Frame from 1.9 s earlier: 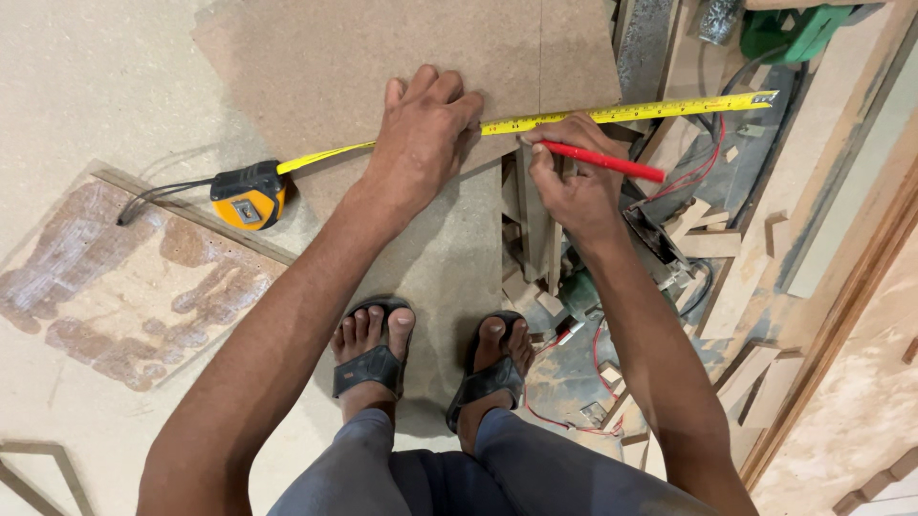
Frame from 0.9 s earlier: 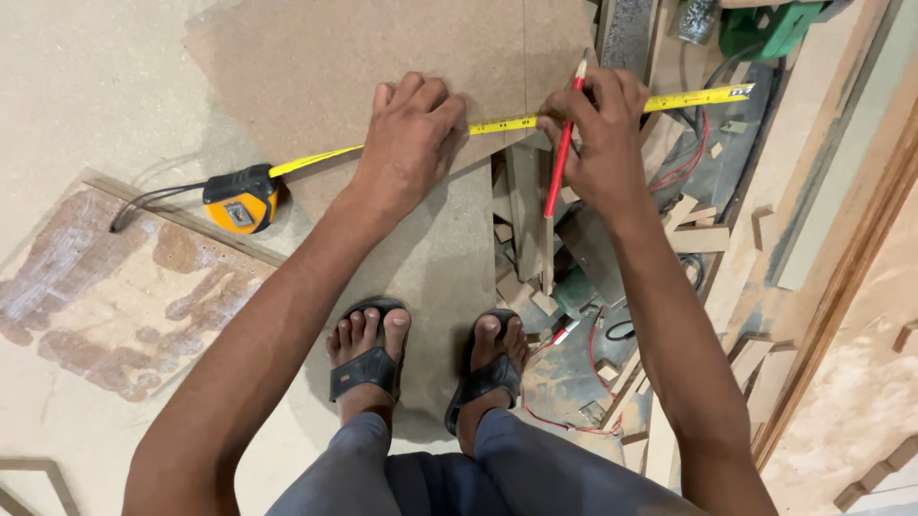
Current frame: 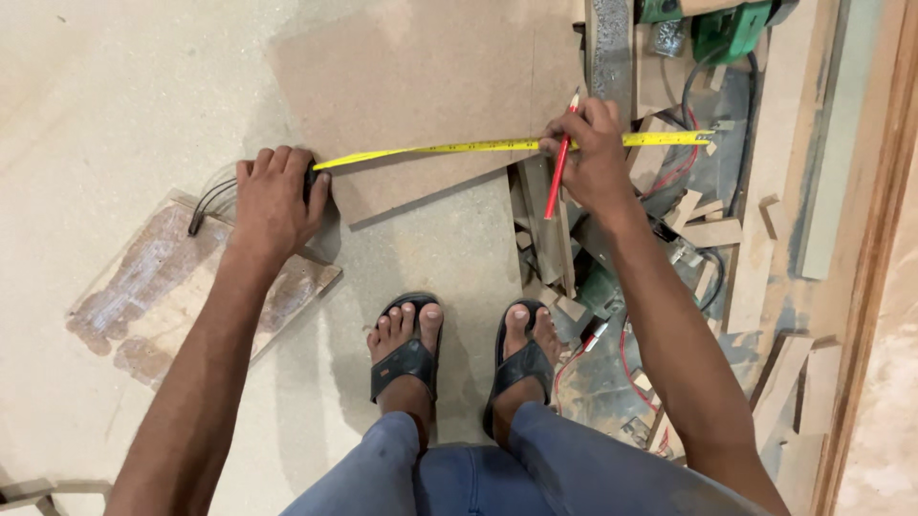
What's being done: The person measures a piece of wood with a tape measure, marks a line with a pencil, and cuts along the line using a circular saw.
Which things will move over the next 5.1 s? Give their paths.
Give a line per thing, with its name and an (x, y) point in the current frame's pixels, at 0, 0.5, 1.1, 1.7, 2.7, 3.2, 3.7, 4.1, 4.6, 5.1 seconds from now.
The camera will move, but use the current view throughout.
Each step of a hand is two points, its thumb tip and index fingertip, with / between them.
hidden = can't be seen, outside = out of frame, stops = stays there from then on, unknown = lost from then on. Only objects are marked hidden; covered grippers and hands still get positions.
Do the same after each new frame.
yellow and black tape measure: (287, 182) (233, 124) (254, 34) (356, 28) (329, 28) stops
red pencil: (562, 155) (605, 100) (561, 26) (556, 22) (543, 39) (544, 35) (541, 39) (541, 36) (541, 41) (539, 44)
left hand: (325, 182)/(310, 162) (267, 138)/(246, 117) (283, 62)/(262, 51) (392, 33)/(379, 31) (435, 20)/(423, 19) (437, 22)/(425, 21) (442, 26)/(430, 25) (441, 27)/(430, 29) stops
right hand: (544, 144)/(552, 134) (584, 73)/(591, 71) (532, 9)/(545, 2) (527, 6)/outside (530, 19)/(530, 4) (526, 17)/(530, 2) (527, 16)/outside (527, 17)/(530, 0) (526, 18)/(528, 4) (526, 26)/(527, 8)

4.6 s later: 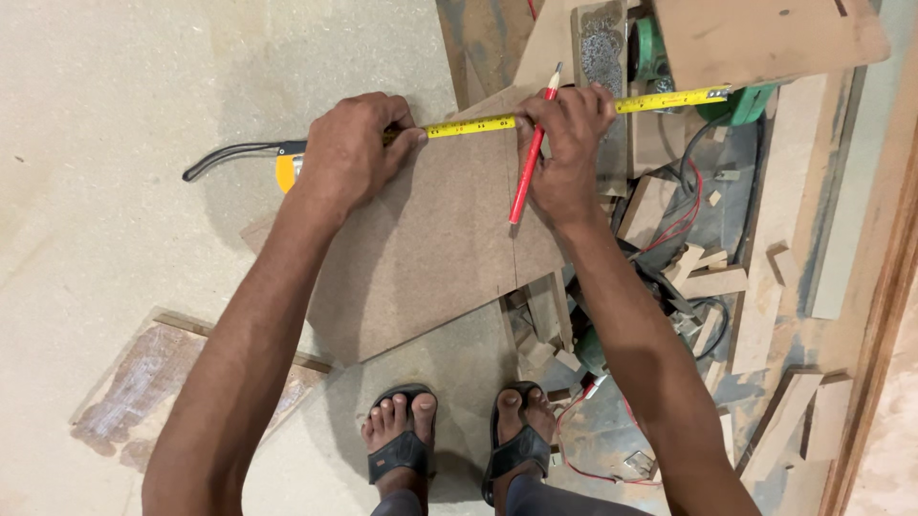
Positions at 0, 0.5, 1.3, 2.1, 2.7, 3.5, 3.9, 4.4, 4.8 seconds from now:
red pencil: (535, 146) (533, 149) (530, 150) (534, 148) (533, 150) (532, 150) (534, 147) (549, 174) (547, 161)
right hand: (516, 120)/(518, 109) (518, 127)/(517, 112) (513, 127)/(514, 115) (516, 121)/(515, 112) (515, 126)/(517, 116) (515, 128)/(516, 116) (521, 125)/(519, 108) (504, 143)/(502, 136) (498, 143)/(497, 135)

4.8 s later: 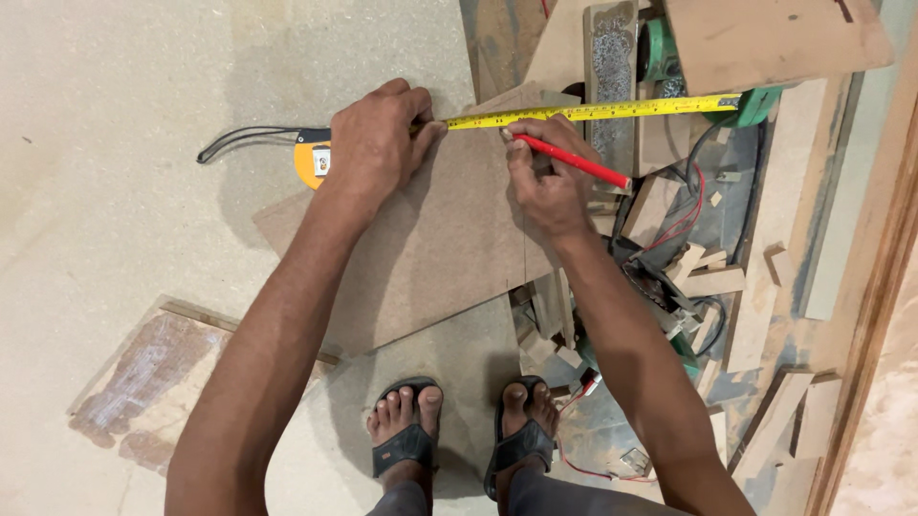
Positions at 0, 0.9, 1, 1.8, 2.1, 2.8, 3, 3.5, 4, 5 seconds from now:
yellow and black tape measure: (320, 158) (319, 159) (318, 160) (315, 162) (313, 162) (313, 161) (312, 161) (304, 127) (249, 189) (143, 308)
red pencil: (567, 158) (558, 155) (557, 155) (553, 153) (548, 156) (550, 156) (548, 159) (592, 207) (327, 71) (232, 174)
brown fibreboard panel: (438, 222) (438, 222) (438, 222) (438, 222) (438, 222) (438, 222) (438, 222) (438, 222) (438, 222) (421, 240)
left hand: (440, 128)/(421, 124) (441, 130)/(421, 123) (441, 130)/(421, 123) (440, 128)/(420, 123) (442, 129)/(420, 124) (442, 128)/(420, 123) (442, 128)/(420, 123) (367, 107)/(343, 64) (244, 147)/(103, 76) (429, 343)/(409, 282)
right hand: (518, 138)/(517, 130) (518, 138)/(513, 132) (518, 136)/(514, 127) (522, 139)/(515, 133) (517, 134)/(514, 128) (521, 141)/(513, 137) (519, 135)/(515, 129) (552, 175)/(547, 167) (333, 119)/(362, 131) (590, 203)/(617, 172)

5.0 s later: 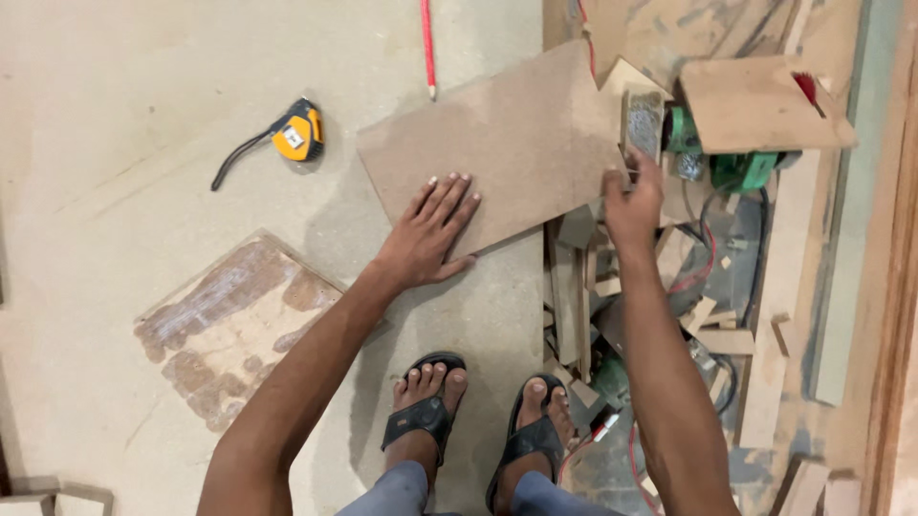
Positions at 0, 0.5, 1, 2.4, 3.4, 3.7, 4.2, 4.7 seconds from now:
brown fibreboard panel: (491, 155) (490, 181) stops
long pale green plank: hidden outside outside (333, 96) (483, 165) (489, 175) (489, 179) (488, 184)
left hand: (473, 259)/(473, 191) (378, 41)/outside (384, 70)/(361, 21) (263, 17)/(349, 15) (456, 194)/(450, 155) (464, 200)/(463, 160) (465, 212)/(472, 172) (463, 212)/(470, 176)
right hand: (609, 165)/(629, 144) (492, 43)/outside outside (370, 105)/(394, 25) (507, 277)/(518, 272) (514, 290)/(522, 280) (518, 290)/(521, 287) (519, 293)/(524, 289)

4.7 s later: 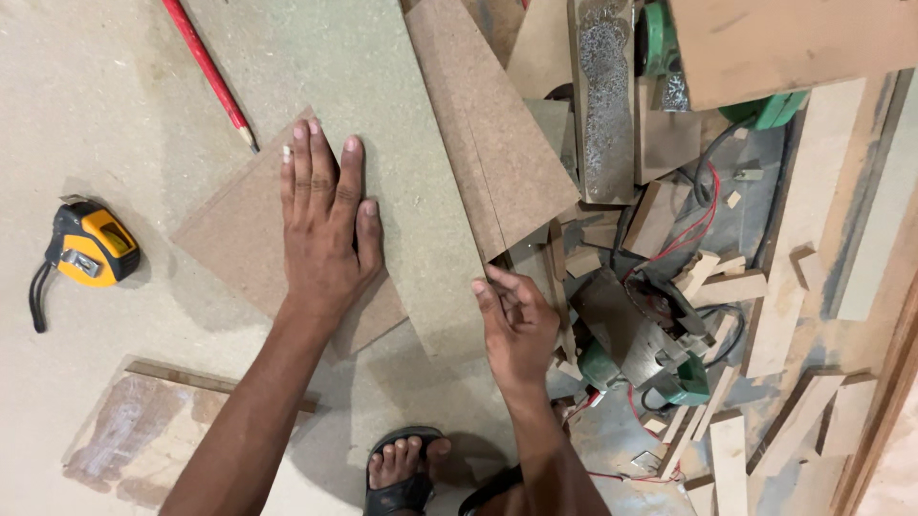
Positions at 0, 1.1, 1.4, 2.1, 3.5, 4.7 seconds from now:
long pale green plank: (390, 143) (407, 174) (410, 173) (408, 171) (399, 132) outside
left hand: (366, 198)/(354, 140) (367, 194)/(350, 136) (368, 194)/(351, 137) (369, 194)/(350, 138) (411, 120)/(392, 45) (430, 64)/outside
right hand: (479, 287)/(488, 270) (485, 291)/(493, 268) (486, 287)/(494, 265) (488, 285)/(492, 266) (474, 264)/(478, 245) (776, 109)/(766, 90)

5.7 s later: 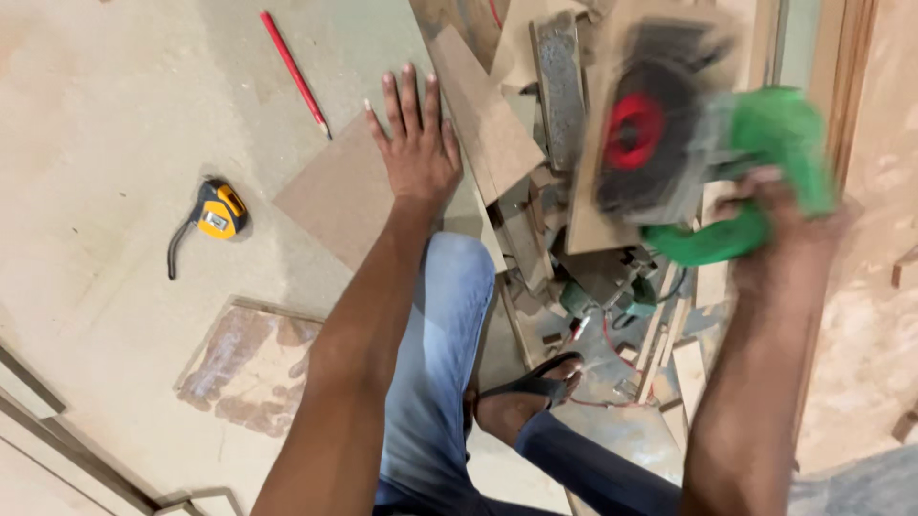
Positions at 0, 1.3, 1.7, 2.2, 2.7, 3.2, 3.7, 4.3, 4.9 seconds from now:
long pale green plank: (394, 79) (401, 104) stops
green circular saw with wooden base plate: (703, 151) (572, 225) (577, 225) (588, 234) (567, 226) (561, 199) (542, 126) (519, 51) outside
right hand: (761, 173)/(773, 165) (560, 270)/(570, 263) (575, 268)/(582, 263) (585, 275)/(595, 267) (563, 266)/(573, 257) (553, 238)/(561, 237) (525, 156)/(540, 161) (500, 76)/(507, 78) (482, 9)/(490, 10)

